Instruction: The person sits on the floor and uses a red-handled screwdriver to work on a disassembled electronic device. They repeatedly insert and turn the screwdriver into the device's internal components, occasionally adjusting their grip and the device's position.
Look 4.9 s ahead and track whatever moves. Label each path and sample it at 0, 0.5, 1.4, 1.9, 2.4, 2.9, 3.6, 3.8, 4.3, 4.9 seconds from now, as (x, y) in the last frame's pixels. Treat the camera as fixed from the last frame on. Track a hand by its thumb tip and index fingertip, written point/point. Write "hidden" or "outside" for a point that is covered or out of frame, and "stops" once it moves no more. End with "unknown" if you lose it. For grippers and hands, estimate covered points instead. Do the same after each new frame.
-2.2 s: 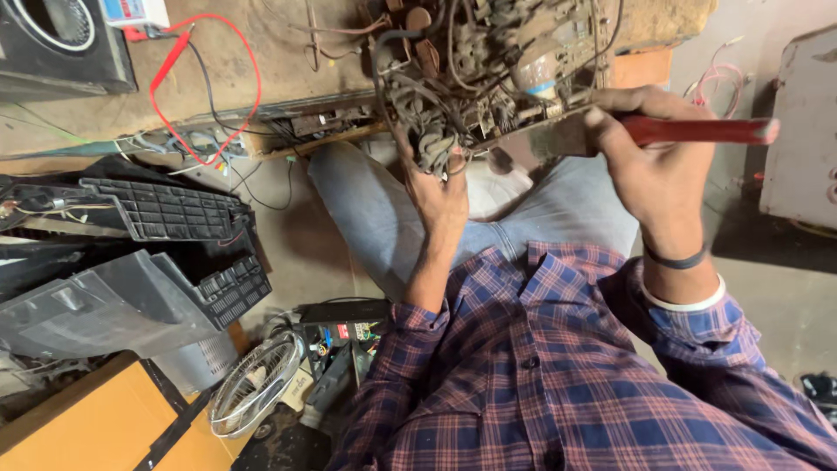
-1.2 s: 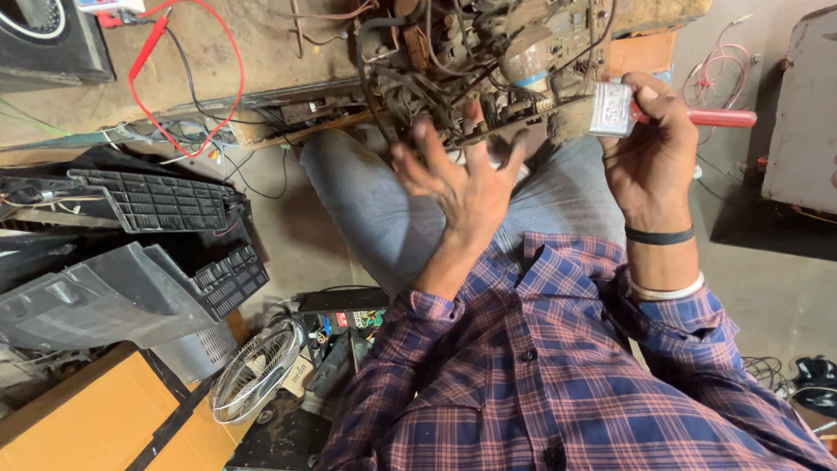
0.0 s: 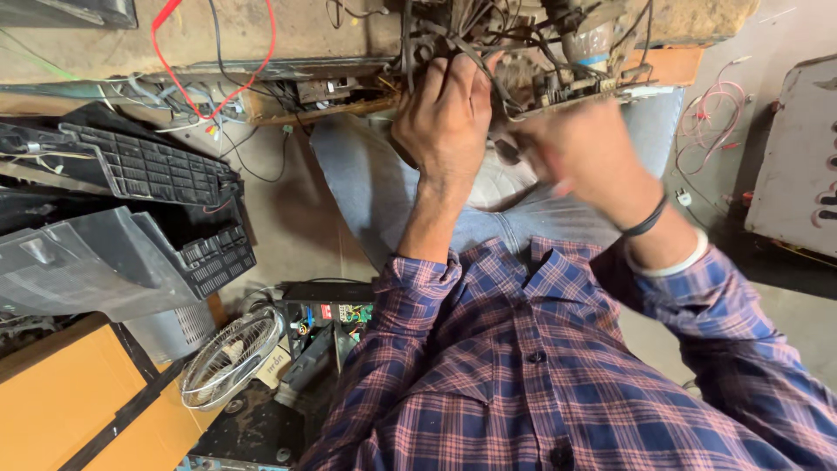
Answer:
red-handled paintbrush: (539, 160) (529, 170) (670, 136) (737, 121) (443, 207) (335, 104) (417, 125) (419, 143) (411, 145) (408, 165)
dusty circuit board with wires: (521, 46) (523, 45) (517, 44) (512, 40) (529, 50) (529, 50) (549, 51) (552, 49) (551, 53) (549, 60)
left hand: (483, 56)/(469, 61) (481, 63)/(466, 60) (486, 64)/(467, 54) (494, 118)/(479, 92) (483, 201)/(470, 179) (368, 88)/(353, 60) (437, 97)/(432, 87) (429, 122)/(425, 109) (435, 129)/(428, 122) (444, 152)/(443, 143)
right hand: (536, 142)/(510, 118) (540, 152)/(519, 140) (632, 108)/(632, 101) (692, 107)/(704, 93) (501, 242)/(513, 184) (586, 143)/(618, 107) (683, 35)/(671, 17) (684, 29)/(676, 8) (671, 19)/outside (669, 18)/outside

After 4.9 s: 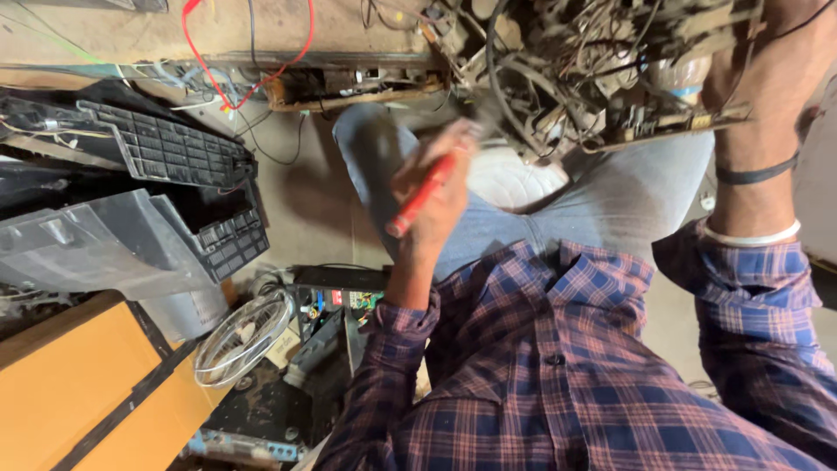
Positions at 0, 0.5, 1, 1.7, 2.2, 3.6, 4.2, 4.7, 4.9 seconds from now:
red-handled paintbrush: (442, 167) (466, 198) (475, 192) (481, 158) (422, 67) (505, 86) (462, 48) outside outside
dusty circuit board with wires: (599, 63) (598, 61) (593, 59) (599, 53) (601, 51) (608, 41) (609, 36) (617, 42) (617, 47)
left hand: (480, 155)/(481, 147) (500, 183)/(484, 165) (499, 175)/(490, 159) (496, 142)/(500, 119) (442, 64)/(444, 45) (489, 72)/(491, 55) (490, 56)/(491, 28) outside (543, 1)/outside
right hand: (735, 25)/(756, 4) (723, 23)/(756, 7) (717, 7)/outside (734, 17)/outside (735, 7)/outside (730, 5)/outside outside (744, 6)/outside outside

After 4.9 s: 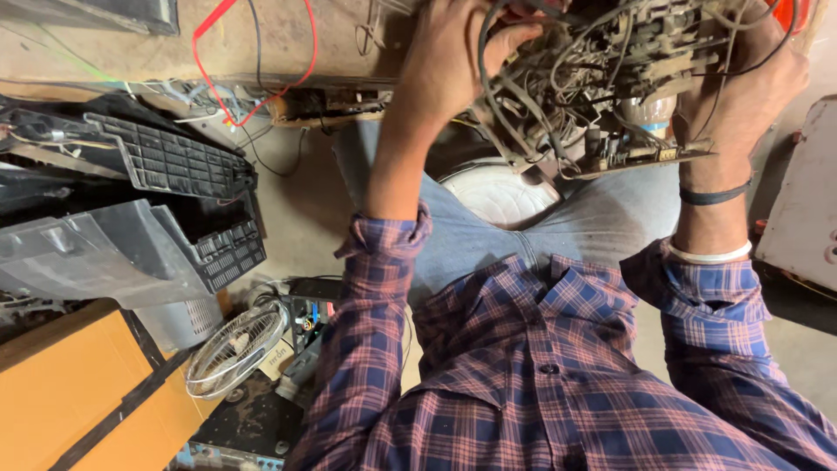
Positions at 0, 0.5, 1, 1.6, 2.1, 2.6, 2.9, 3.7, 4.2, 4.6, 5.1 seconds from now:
red-handled paintbrush: (536, 10) (555, 18) (540, 28) (540, 19) (514, 14) (492, 9) (477, 6) (521, 4) outside (532, 5) (584, 22)
dusty circuit board with wires: (602, 79) (609, 72) (610, 75) (606, 74) (595, 73) (603, 73) (609, 59) (605, 57) (604, 63) (608, 57) (620, 71)
left hand: (532, 35)/(524, 11) (549, 32)/(559, 14) (549, 28)/(536, 11) (538, 34)/(528, 15) unknown
right hand: (713, 30)/(716, 15) (718, 41)/(729, 1) (726, 41)/(731, 9) (724, 39)/(725, 14) (727, 37)/(727, 5) (732, 31)/(731, 6) (750, 23)/outside (746, 38)/(743, 1) (759, 29)/(743, 3) (764, 24)/(740, 8) (757, 31)/(743, 10)

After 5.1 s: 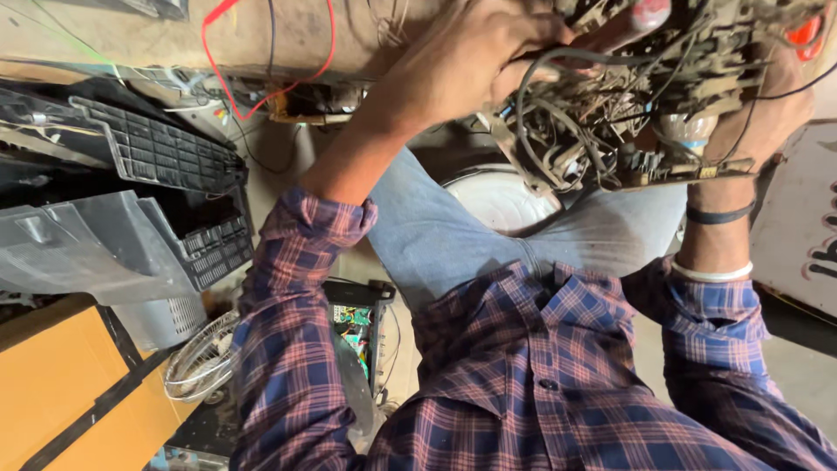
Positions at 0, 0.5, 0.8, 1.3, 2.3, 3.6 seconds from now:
red-handled paintbrush: (608, 35) (487, 100) (502, 147) (522, 136) (398, 102) (468, 98)
dusty circuit board with wires: (628, 85) (631, 90) (629, 98) (629, 95) (621, 95) (611, 92)
left hand: (559, 65)/(558, 33) (534, 93)/(513, 62) (529, 134)/(519, 103) (540, 111)/(532, 100) (477, 101)/(461, 74) (462, 95)/(461, 87)
right hand: (764, 54)/(750, 33) (758, 58)/(742, 41) (765, 57)/(751, 38) (770, 54)/(749, 36) (767, 50)/(757, 25) (730, 48)/(735, 14)

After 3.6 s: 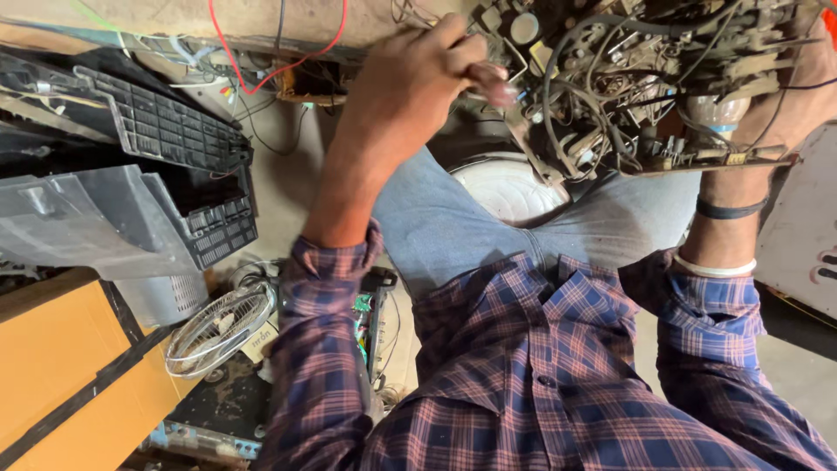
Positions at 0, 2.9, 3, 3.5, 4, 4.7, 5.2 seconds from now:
red-handled paintbrush: (481, 79) hidden (359, 67) (432, 178) (361, 152) (590, 221) (558, 182)
dusty circuit board with wires: (630, 79) (613, 70) (614, 70) (581, 58) (569, 46) (568, 67) (588, 73)
right hand: (759, 35)/outside (755, 48)/(765, 39) (759, 44)/(769, 42) (728, 53)/(738, 56) (688, 98)/(716, 75) (554, 198)/(573, 175) (527, 154)/(550, 140)

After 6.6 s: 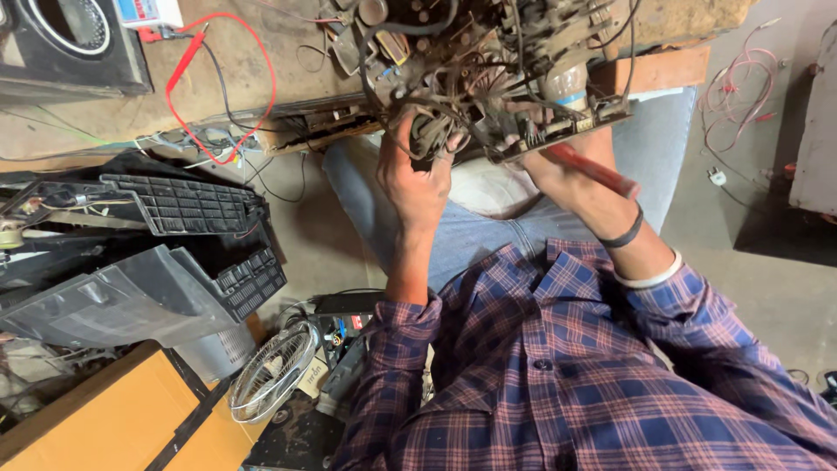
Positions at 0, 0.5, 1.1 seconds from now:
red-handled paintbrush: (562, 154) (593, 147) (652, 132)
dusty circuit board with wires: (487, 68) (480, 66) (475, 51)
left hand: (452, 139)/(409, 108) (449, 139)/(410, 106) (437, 130)/(396, 99)
right hand: (530, 147)/(533, 141) (559, 133)/(565, 134) (601, 116)/(611, 102)

